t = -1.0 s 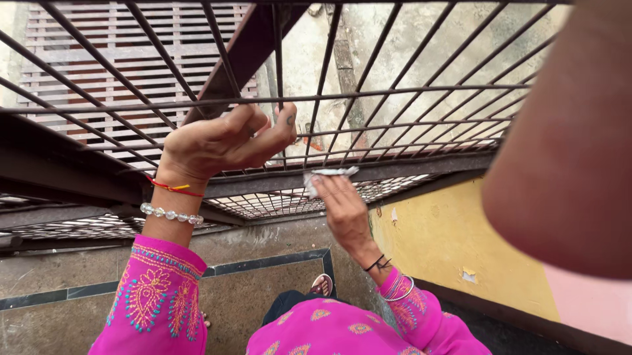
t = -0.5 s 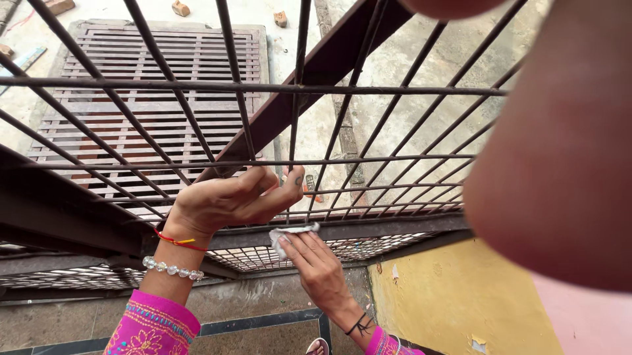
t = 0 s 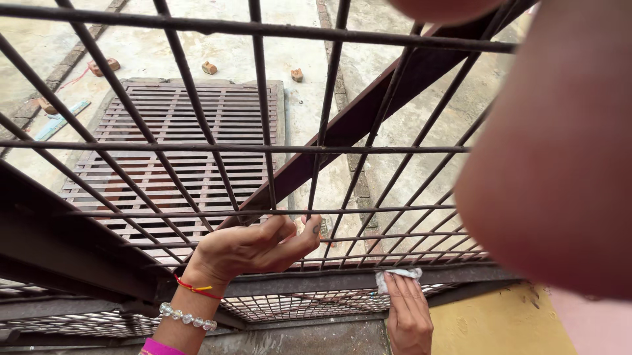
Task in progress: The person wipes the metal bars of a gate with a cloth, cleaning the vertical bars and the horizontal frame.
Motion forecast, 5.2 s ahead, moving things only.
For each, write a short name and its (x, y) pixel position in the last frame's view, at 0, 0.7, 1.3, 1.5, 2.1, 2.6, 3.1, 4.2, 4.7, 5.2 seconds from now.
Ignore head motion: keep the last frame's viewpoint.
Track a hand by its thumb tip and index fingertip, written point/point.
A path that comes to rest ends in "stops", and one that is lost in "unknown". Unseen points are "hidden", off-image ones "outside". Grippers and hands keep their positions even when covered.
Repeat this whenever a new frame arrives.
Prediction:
small white cloth: (396, 278) (402, 269) (258, 277) (255, 275) (394, 268) (246, 272) (414, 268) (439, 236) (420, 241) (420, 255)
left hand: (283, 221)/(290, 226) (297, 220)/(297, 216) (301, 222)/(301, 213) (300, 220)/(301, 212) (300, 218)/(298, 212) (307, 220)/(306, 215) (310, 219)/(307, 211) (300, 218)/(300, 217) (289, 215)/(291, 217) (291, 236)/(312, 223)
right hand: (395, 293)/(389, 272) (404, 284)/(393, 266) (262, 300)/(247, 287) (256, 299)/(246, 285) (388, 281)/(381, 274) (245, 298)/(236, 286) (413, 281)/(408, 274) (426, 247)/(435, 241) (417, 251)/(424, 241) (415, 260)/(419, 256)

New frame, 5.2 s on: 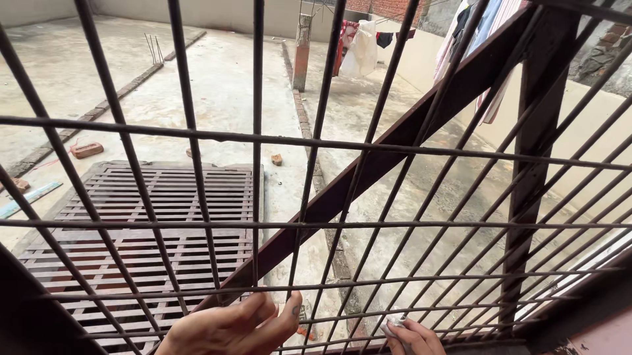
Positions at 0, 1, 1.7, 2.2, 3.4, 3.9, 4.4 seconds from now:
small white cloth: (395, 321) (397, 351) (410, 339) (417, 348) outside outside (431, 322)
left hand: (263, 311)/(283, 296) outside outside outside outside unknown
right hand: (390, 327)/(393, 323) outside (411, 347)/(416, 343) outside/(415, 353) outside outside (423, 332)/(428, 325)

